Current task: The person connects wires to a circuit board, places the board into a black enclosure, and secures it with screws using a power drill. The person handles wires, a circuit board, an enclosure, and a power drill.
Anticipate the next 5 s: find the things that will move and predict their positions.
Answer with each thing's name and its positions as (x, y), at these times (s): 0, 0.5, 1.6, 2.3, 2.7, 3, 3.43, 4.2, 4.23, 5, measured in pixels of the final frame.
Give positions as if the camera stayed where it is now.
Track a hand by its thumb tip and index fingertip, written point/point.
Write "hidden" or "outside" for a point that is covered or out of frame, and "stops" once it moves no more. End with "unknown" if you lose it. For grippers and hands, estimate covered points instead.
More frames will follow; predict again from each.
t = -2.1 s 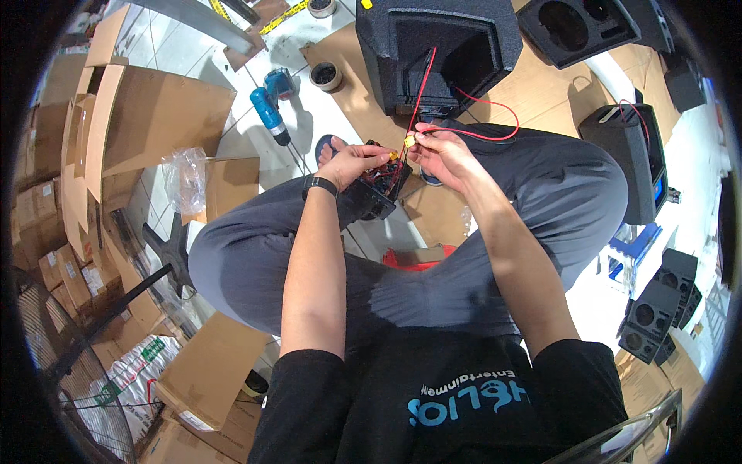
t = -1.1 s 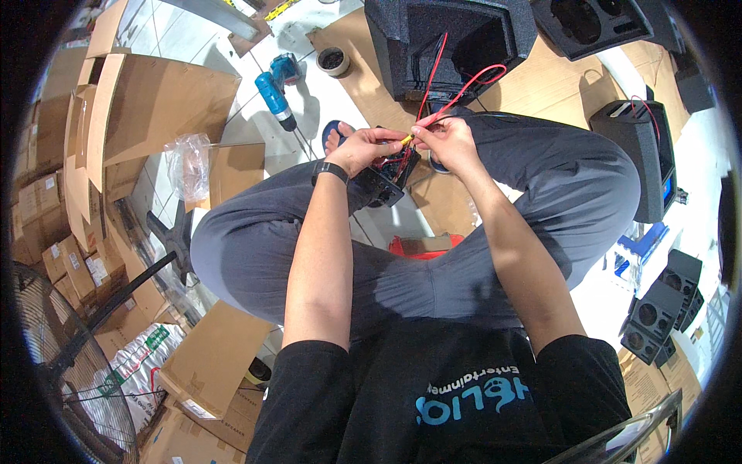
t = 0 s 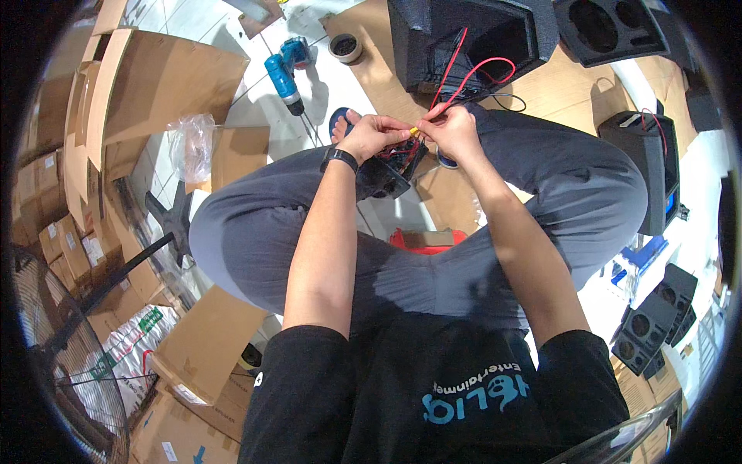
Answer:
control panel with circuit board: (395, 166) (395, 166) (395, 166) (388, 153) (389, 155) (389, 156) (394, 154) (391, 149) (391, 149) (401, 154)
red wire with yellow connector: (470, 77) (470, 80) (468, 78) (441, 45) stops
left hand: (410, 136)/(410, 132) (407, 132)/(408, 129) (408, 136)/(408, 136) (346, 167)/(345, 148) (347, 154)/(346, 142) (349, 153)/(344, 141) (359, 144)/(350, 133) (364, 131)/(349, 123) (364, 130)/(349, 125) (376, 129)/(348, 119)
right hand: (418, 124)/(425, 123) (415, 122)/(421, 125) (413, 123)/(418, 125) (411, 113)/(412, 113) (411, 127)/(414, 124) (423, 151)/(429, 147) (411, 198)/(418, 197) (403, 170)/(409, 176) (403, 170)/(409, 175) (425, 163)/(441, 164)

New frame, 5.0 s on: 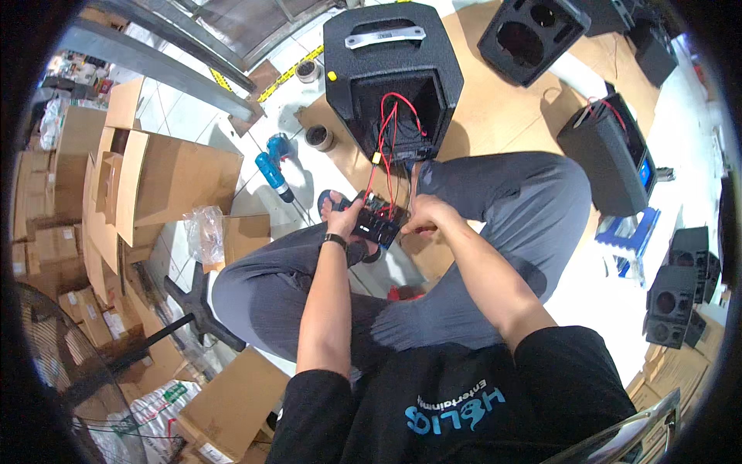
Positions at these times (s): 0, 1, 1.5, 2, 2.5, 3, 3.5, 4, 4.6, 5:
control panel with circuit board: (379, 220) (388, 208) (382, 211) (398, 183) (436, 189) (432, 203) (432, 189) (412, 139) (399, 114) (405, 116)
red wire with yellow connector: (384, 114) (384, 114) (384, 114) (384, 114) (397, 124) (405, 132) (399, 124) (396, 154) hidden hidden
left hand: (356, 203)/(333, 198) (343, 186)/(349, 197) (347, 176)/(366, 182) (332, 162)/(358, 170) (393, 148)/(404, 152) (442, 134)/(435, 142) (418, 134)/(423, 136) (397, 149)/(407, 148) (360, 157)/(368, 155) (393, 153)/(388, 144)
right hand: (399, 223)/(414, 220) (433, 161)/(419, 135) (406, 228)/(377, 207) (438, 191)/(406, 144) (484, 196)/(449, 159) (464, 199)/(435, 189) (473, 194)/(433, 160) (446, 150)/(411, 100) (436, 135)/(407, 84) (435, 133)/(408, 83)

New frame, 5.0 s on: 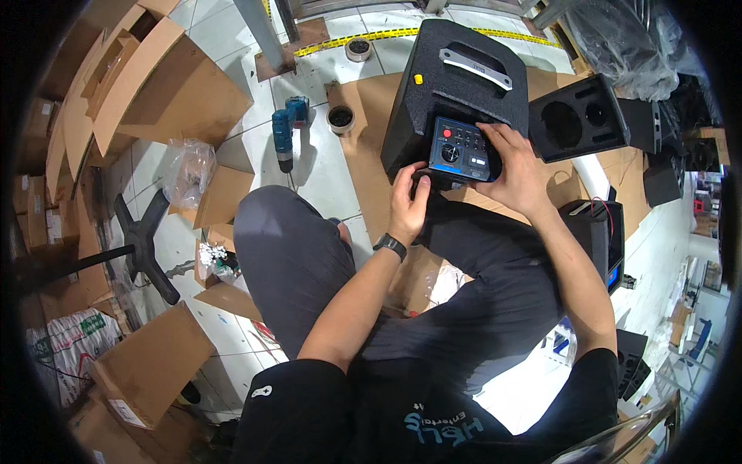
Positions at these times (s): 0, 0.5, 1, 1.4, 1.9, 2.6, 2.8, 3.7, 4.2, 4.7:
control panel with circuit board: (461, 152) (455, 144) (455, 135) (444, 132) (450, 146) (462, 154) (461, 152) (456, 152) (454, 147) (458, 144)
left hand: (426, 176)/(422, 165) (419, 168)/(410, 162) (413, 163)/(406, 167) (417, 163)/(409, 168) (443, 167)/(463, 103) (434, 166)/(463, 116) (434, 167)/(467, 119) (428, 167)/(464, 118) (427, 164)/(461, 114) (431, 160)/(462, 113)
right hand: (480, 180)/(482, 125) (472, 176)/(479, 119) (470, 166)/(476, 110) (463, 164)/(472, 111) (459, 166)/(461, 120) (495, 172)/(493, 163) (475, 180)/(469, 178) (479, 139)/(460, 124) (483, 132)/(470, 123) (487, 129)/(481, 130)

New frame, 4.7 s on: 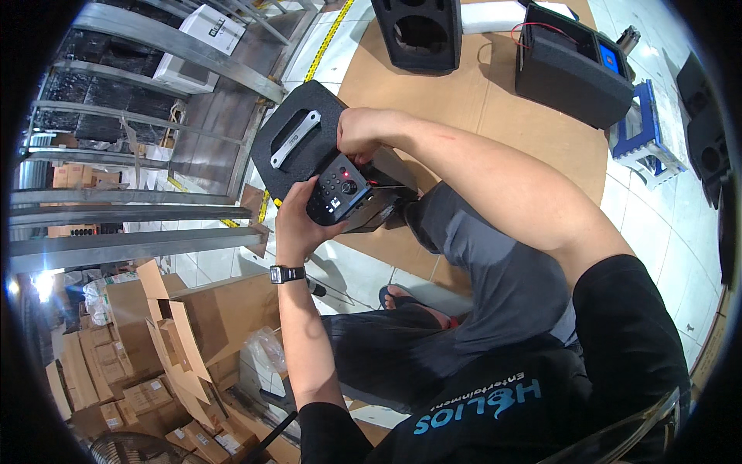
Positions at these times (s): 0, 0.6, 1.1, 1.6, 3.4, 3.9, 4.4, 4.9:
control panel with circuit board: (342, 194) (337, 191) (340, 182) (341, 181) (326, 192) (323, 188) (323, 179) (320, 178)
left hand: (342, 224)/(318, 178) (338, 219)/(316, 172) (333, 215)/(318, 167) (339, 213)/(321, 170) (335, 235)/(280, 215) (350, 223)/(285, 205) (353, 219)/(296, 203) (317, 221)/(262, 219)
right hand: (346, 158)/(348, 159) (335, 155)/(329, 148) (374, 164)/(373, 151) (373, 170)/(374, 151) (387, 186)/(343, 129) (382, 176)/(340, 124) (378, 169)/(336, 117) (377, 169)/(337, 113)

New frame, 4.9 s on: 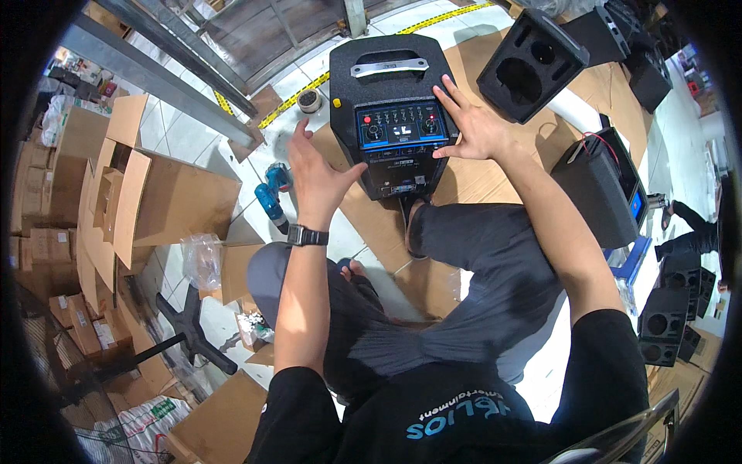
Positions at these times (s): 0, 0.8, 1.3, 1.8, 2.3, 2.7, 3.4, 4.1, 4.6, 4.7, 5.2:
control panel with circuit board: (401, 128) (402, 136) (403, 136) (402, 135) (403, 141) (407, 214) stops
small yellow cap: (336, 102) (336, 102) (336, 102) (336, 102) (336, 102) (336, 102) (344, 128) (378, 141) hidden hidden hidden
left hand: (355, 161)/(306, 122) (391, 170)/(367, 130) (391, 168)/(366, 130) (390, 166)/(369, 130) (393, 172)/(370, 137) (364, 174)/(316, 137) (341, 130)/(329, 127) (359, 154)/(352, 150) (353, 131)/(347, 126) (351, 131)/(345, 127) (351, 215)/(350, 214)
right hand: (437, 155)/(439, 87) (438, 163)/(438, 96) (437, 165)/(437, 95) (441, 162)/(437, 94) (440, 167)/(440, 98) (439, 169)/(437, 101) (439, 181)/(440, 110) (468, 185)/(458, 195) (473, 218)/(466, 223) (470, 228)/(467, 232) (456, 234)/(467, 235)

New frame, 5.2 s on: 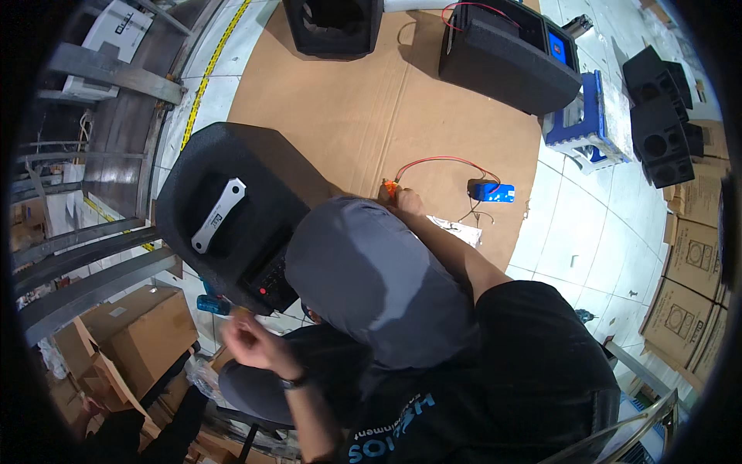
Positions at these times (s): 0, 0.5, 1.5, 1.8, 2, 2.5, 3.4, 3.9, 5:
black speaker enclosure with silver handle: (238, 217) (238, 217) (238, 217) (238, 217) (238, 217) (238, 217) (238, 217) (238, 217) (213, 194)
small yellow cap: hidden hidden (209, 390) (218, 384) (224, 397) (228, 409) (227, 396) (405, 165) hidden
orange glue tube: (391, 189) (367, 219) (225, 406) (231, 401) (239, 406) (242, 417) (245, 398) (414, 183) hidden
left hand: (239, 316)/(239, 312) (309, 298)/(306, 290) (228, 372)/(211, 365) (235, 367)/(221, 358) (238, 378)/(229, 365) (242, 390)/(233, 376) (249, 381)/(229, 370) (302, 293)/(226, 281) (259, 254)/(189, 257)
right hand: (384, 204)/(397, 195) (401, 193)/(408, 184) (278, 381)/(253, 366) (283, 366)/(257, 356) (284, 355)/(256, 356) (283, 359)/(250, 365) (286, 387)/(260, 374) (415, 188)/(420, 177) (206, 206)/(185, 187)

